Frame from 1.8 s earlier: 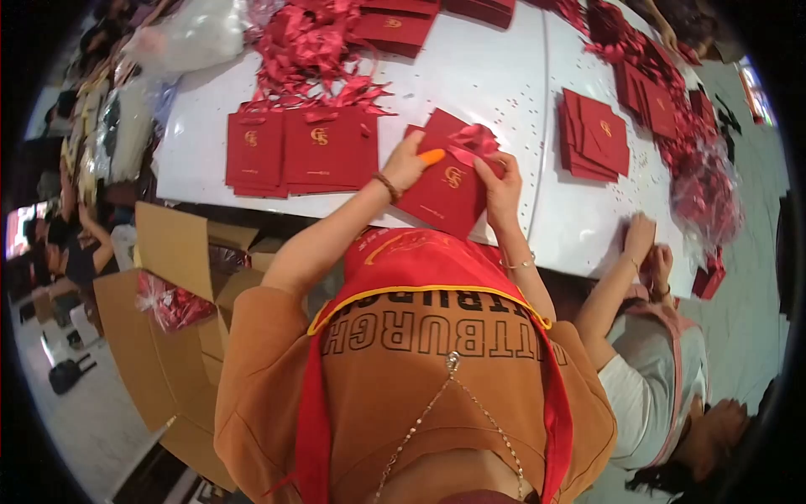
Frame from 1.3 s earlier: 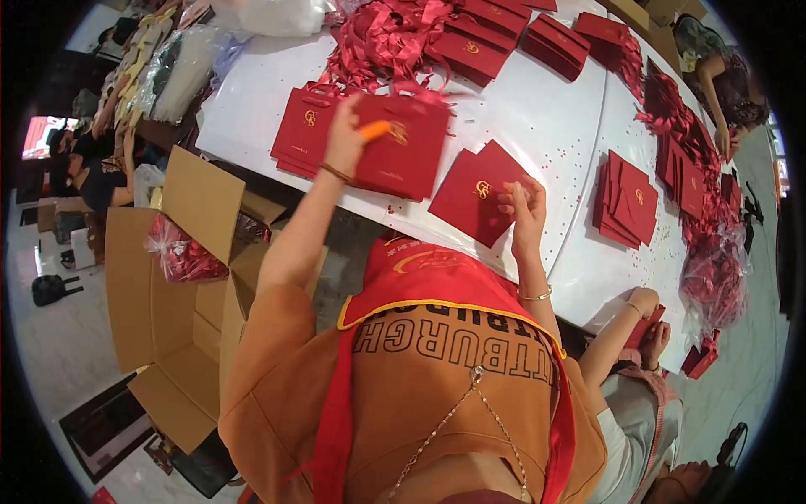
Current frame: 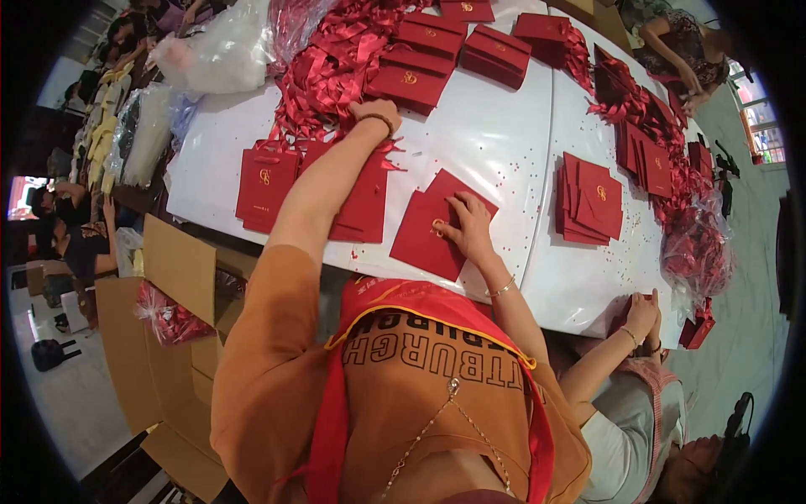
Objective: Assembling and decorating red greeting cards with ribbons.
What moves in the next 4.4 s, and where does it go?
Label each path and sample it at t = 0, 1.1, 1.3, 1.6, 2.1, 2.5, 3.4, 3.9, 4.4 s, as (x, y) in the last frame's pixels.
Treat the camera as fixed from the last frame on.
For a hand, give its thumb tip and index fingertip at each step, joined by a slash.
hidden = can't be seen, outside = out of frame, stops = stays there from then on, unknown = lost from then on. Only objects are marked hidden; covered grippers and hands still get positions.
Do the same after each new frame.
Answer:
red paper gift bag with gold logo: (429, 236) (444, 249) (445, 248) (434, 254) (437, 255) stops
red satin ribbon: hidden hidden (408, 190) (423, 199) (383, 218) (377, 225) (381, 221) stops
left hand: (390, 116)/(385, 114) (470, 145)/(470, 141) (436, 142)/(439, 137) (426, 222)/(429, 219) (419, 227)/(418, 221) (426, 221)/(424, 219) (428, 221)/(427, 220) stops
right hand: (440, 224)/(450, 198) (460, 227)/(472, 224) (460, 225)/(468, 222) (440, 224)/(448, 218) (439, 225)/(440, 212) (440, 226)/(438, 212) stops

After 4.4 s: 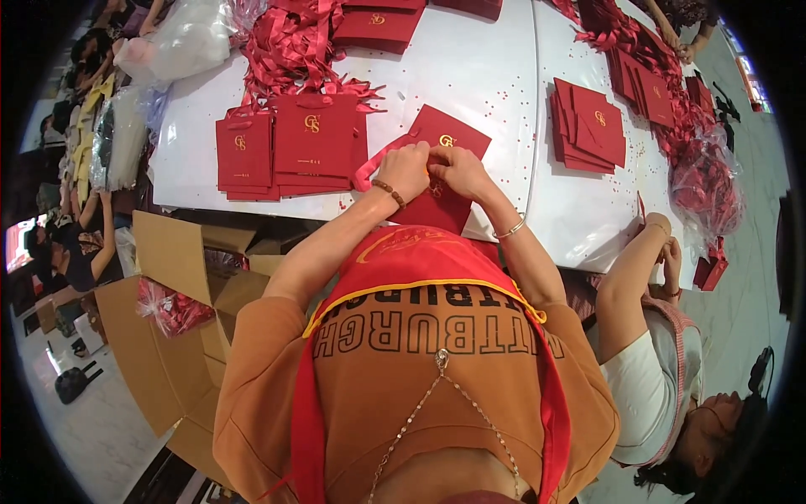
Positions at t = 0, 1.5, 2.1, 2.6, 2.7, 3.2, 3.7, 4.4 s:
red satin ribbon: (369, 168) (404, 166) (402, 152) (415, 164) (413, 166) (425, 144) (395, 179) (416, 181)
left hand: (421, 159)/(420, 158) (414, 137)/(400, 131) (411, 99)/(411, 99) (424, 154)/(436, 147) (427, 152)/(437, 147) (447, 170)/(447, 168) (447, 169)/(450, 160) (446, 156)/(432, 158)
right hand: (432, 169)/(428, 156) (443, 168)/(450, 162) (433, 164)/(440, 154) (458, 178)/(466, 162) (458, 178)/(467, 165) (457, 177)/(465, 166) (458, 177)/(461, 165) (453, 181)/(454, 170)

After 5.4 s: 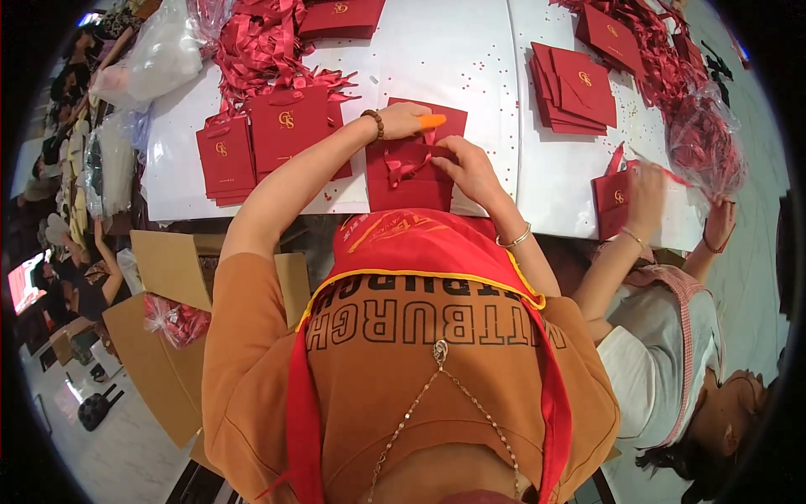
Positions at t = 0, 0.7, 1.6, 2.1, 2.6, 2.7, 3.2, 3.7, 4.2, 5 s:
red paper gift bag with gold logo: (409, 179) (406, 173) (423, 162) (423, 164) (425, 170) stops
red satin ribbon: (404, 165) (434, 127) (432, 103) (435, 101) hidden hidden hidden hidden hidden hidden
red satin ribbon: hidden hidden hidden hidden hidden hidden (358, 83) (375, 92) (374, 92) (376, 102)
left hand: (441, 117)/(425, 132) (407, 66)/(420, 77) (377, 84)/(375, 83) (369, 98)/(365, 96) (331, 47)/(334, 42) (333, 56)/(333, 52) (407, 131)/(406, 126) (400, 140)/(399, 139) (407, 143)/(410, 134) (404, 150)/(402, 145)
right hand: (437, 161)/(439, 148) (450, 167)/(452, 159) (426, 144)/(431, 122) (431, 132)/(438, 109) (423, 140)/(422, 120) (421, 141)/(423, 125) (425, 139)/(429, 133) (419, 145)/(423, 130) (415, 144)/(415, 130) (422, 145)/(421, 128)

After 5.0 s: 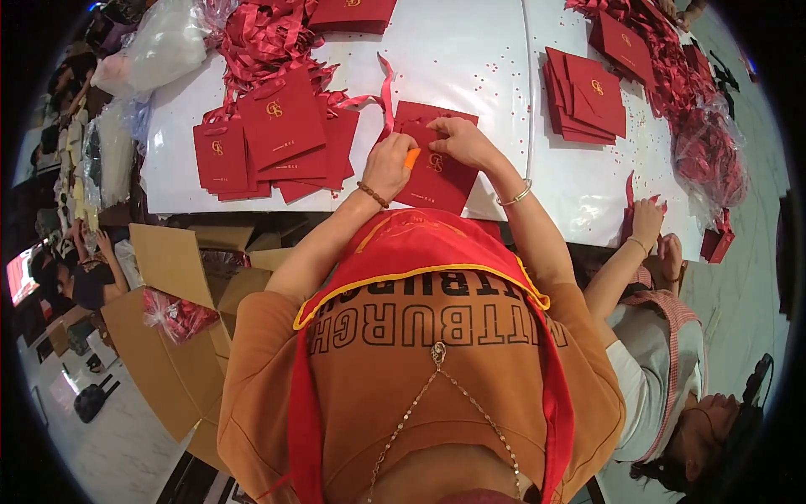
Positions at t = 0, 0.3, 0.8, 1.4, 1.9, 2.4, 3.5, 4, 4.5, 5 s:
red satin ribbon: (387, 100) (388, 95) (388, 98) (388, 94) (389, 94) (386, 95) (410, 142) (414, 131) (411, 105) (420, 130)
left hand: (413, 150)/(411, 145) (418, 142)/(416, 142) (428, 149)/(428, 142) (414, 141)/(416, 136) (419, 148)/(418, 142) (413, 145)/(415, 139) (420, 105)/(412, 109) (404, 73)/(389, 73) (436, 119)/(440, 118) (418, 116)/(421, 108)
right hand: (431, 146)/(430, 127) (431, 147)/(429, 128) (432, 148)/(430, 129) (429, 148)/(426, 130) (428, 149)/(426, 137) (426, 150)/(422, 134) (418, 159)/(420, 150) (426, 148)/(428, 132) (433, 150)/(437, 134) (457, 154)/(462, 141)

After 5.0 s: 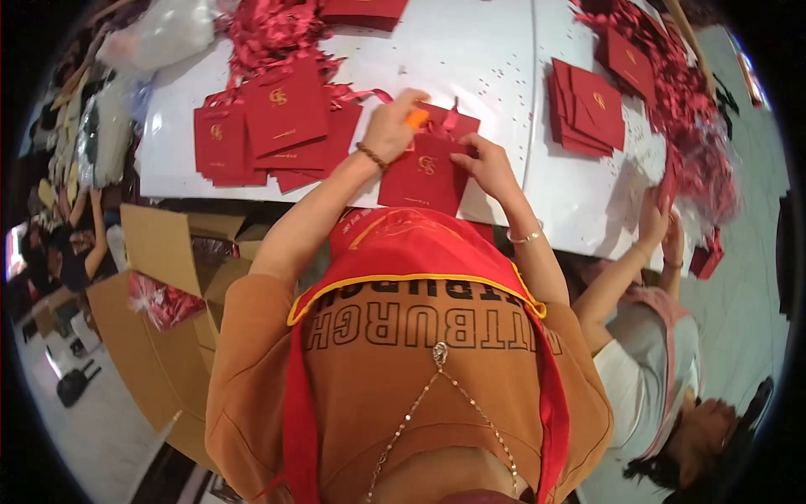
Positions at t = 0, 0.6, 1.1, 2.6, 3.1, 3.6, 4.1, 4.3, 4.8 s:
red paper gift bag with gold logo: (423, 175) (435, 183) (438, 185) (422, 183) (423, 181) (422, 184) (441, 139) (379, 102) (304, 107)
red paper gift bag with gold logo: (456, 125) (456, 125) (456, 125) (456, 125) (456, 125) (456, 125) (456, 125) (456, 125) (429, 152)
red satin ribbon: (450, 120) (450, 120) (450, 118) hidden (439, 135) (451, 111) (464, 87) hidden hidden
red satin ribbon: (422, 130) (415, 123) (384, 162) (404, 163) (414, 172) (420, 177) (480, 94) (412, 51) hidden
left hand: (421, 116)/(424, 108) (438, 151)/(441, 147) (442, 154)/(442, 148) (443, 122)/(440, 127) (416, 113)/(426, 104) (450, 129)/(430, 131) (426, 99)/(408, 64) (357, 85)/(331, 50) (295, 81)/(290, 62)
right hand: (456, 156)/(461, 144) (453, 157)/(456, 147) (454, 159)/(459, 146) (450, 165)/(449, 153) (453, 165)/(456, 153) (446, 169)/(449, 149) (470, 139)/(484, 115) (466, 108)/(476, 85) (428, 141)/(440, 110)

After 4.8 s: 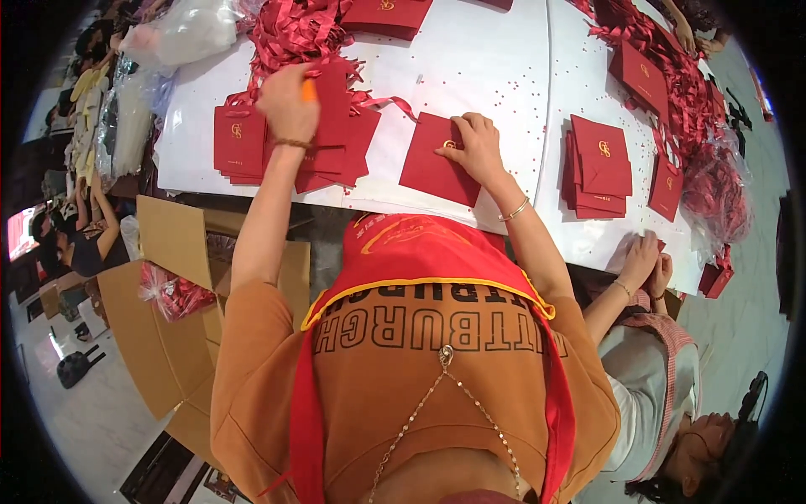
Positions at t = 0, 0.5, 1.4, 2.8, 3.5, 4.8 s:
red paper gift bag with gold logo: (442, 160) (444, 172) (443, 176) (454, 182) (454, 187) (451, 188)
red satin ribbon: hidden hidden (388, 56) (400, 104) stops
left hand: (313, 85)/(309, 66) (340, 10)/outside (438, 127)/(434, 114) (437, 148)/(435, 145) (439, 152)/(438, 148) (445, 151)/(439, 150)
right hand: (442, 150)/(455, 119) (445, 166)/(459, 136) (446, 167)/(458, 147) (452, 154)/(451, 143) (449, 155)/(446, 143) (451, 159)/(453, 150)

